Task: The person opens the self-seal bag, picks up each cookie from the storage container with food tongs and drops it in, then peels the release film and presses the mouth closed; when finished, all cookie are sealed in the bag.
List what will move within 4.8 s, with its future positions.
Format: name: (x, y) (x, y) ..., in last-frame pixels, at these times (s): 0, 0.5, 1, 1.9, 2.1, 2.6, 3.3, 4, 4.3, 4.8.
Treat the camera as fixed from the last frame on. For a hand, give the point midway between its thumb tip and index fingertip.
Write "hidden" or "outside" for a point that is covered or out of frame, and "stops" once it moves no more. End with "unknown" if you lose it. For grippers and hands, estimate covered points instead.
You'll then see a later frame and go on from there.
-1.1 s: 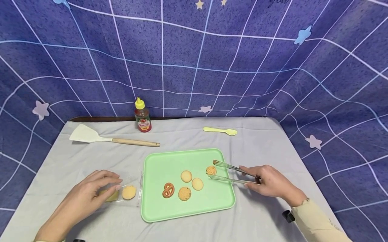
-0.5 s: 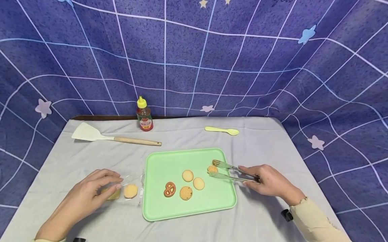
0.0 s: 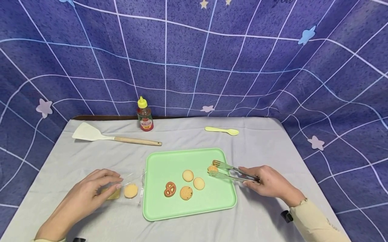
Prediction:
metal food tongs: (235, 173) (235, 173) (234, 173) (218, 172) (206, 173) (176, 181) (154, 182) (139, 187) (135, 185) (141, 185)
swirl butter cookie: (213, 170) (212, 170) (212, 170) (196, 170) (185, 173) (154, 184) (133, 186) (120, 190) (115, 191) (118, 193)
right hand: (238, 176) (237, 176) (236, 176) (221, 174) (210, 175) (182, 180) (160, 180) (147, 185) (143, 185) (150, 184)

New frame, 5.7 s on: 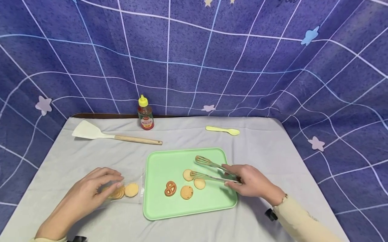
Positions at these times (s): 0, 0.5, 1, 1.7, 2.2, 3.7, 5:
metal food tongs: (216, 172) (222, 178) (224, 173) (231, 170) (226, 171) (225, 171) (181, 175)
plain round cookie: (199, 183) (200, 183) (202, 175) (203, 167) (203, 167) (203, 167) (156, 177)
right hand: (219, 175) (225, 180) (227, 176) (232, 173) (228, 174) (228, 174) (185, 176)

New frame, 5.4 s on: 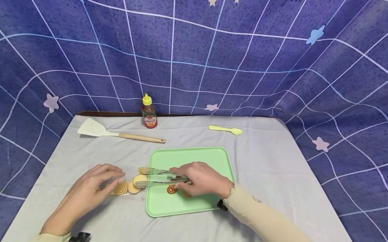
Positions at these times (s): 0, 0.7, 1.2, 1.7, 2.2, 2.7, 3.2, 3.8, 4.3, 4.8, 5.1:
metal food tongs: (164, 177) (155, 181) (145, 178) (140, 178) (142, 180) (169, 177) (203, 178) (213, 176) stops
plain round cookie: (140, 181) (133, 184) (125, 180) hidden hidden hidden hidden hidden hidden hidden hidden
right hand: (169, 177) (161, 181) (151, 178) (144, 178) (147, 181) (175, 177) (206, 179) (218, 178) stops

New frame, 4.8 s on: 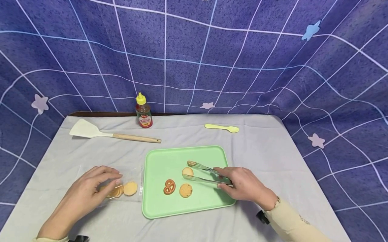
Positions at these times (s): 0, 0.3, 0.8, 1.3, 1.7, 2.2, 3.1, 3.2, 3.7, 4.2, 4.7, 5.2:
metal food tongs: (208, 175) (208, 175) (208, 175) (208, 175) (208, 175) (208, 175) (202, 174) (198, 174) (175, 178) (155, 181) (143, 182) (140, 180)
plain round cookie: (188, 173) (188, 173) (188, 173) (188, 173) (188, 173) (188, 172) (181, 172) (178, 172) (153, 179) (134, 184) (122, 185) (119, 183)
right hand: (212, 177) (212, 177) (212, 178) (212, 178) (212, 178) (211, 177) (206, 176) (203, 176) (179, 179) (161, 180) (150, 182) (148, 179)

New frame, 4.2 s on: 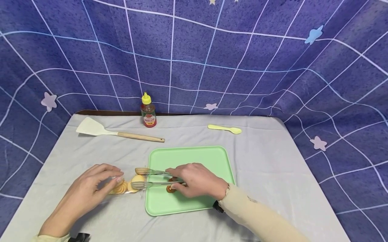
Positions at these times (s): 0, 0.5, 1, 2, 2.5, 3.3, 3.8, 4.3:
metal food tongs: (159, 179) (147, 179) (145, 177) (193, 177) (206, 184) (218, 173) stops
plain round cookie: (138, 181) (127, 181) stops
chocolate chip cookie: (189, 189) (189, 189) (189, 189) (189, 189) (189, 189) (192, 181) (191, 176) (190, 174)
right hand: (165, 178) (154, 179) (152, 177) (196, 178) (210, 184) (221, 175) stops

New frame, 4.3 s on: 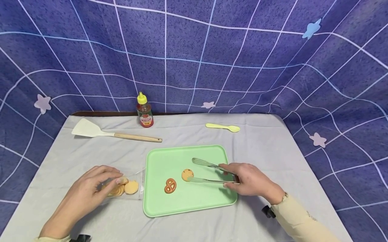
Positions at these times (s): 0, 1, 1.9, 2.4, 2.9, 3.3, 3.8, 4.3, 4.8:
metal food tongs: (214, 173) (212, 173) (209, 173) (208, 172) (187, 175) (165, 181) (150, 181) (155, 184) (144, 181)
chocolate chip cookie: (187, 175) (188, 172) (188, 172) (186, 171) (165, 176) (143, 184) (129, 184) (133, 186) (123, 183)
right hand: (217, 176) (215, 175) (213, 175) (211, 175) (192, 177) (171, 180) (157, 182) (162, 184) (152, 182)

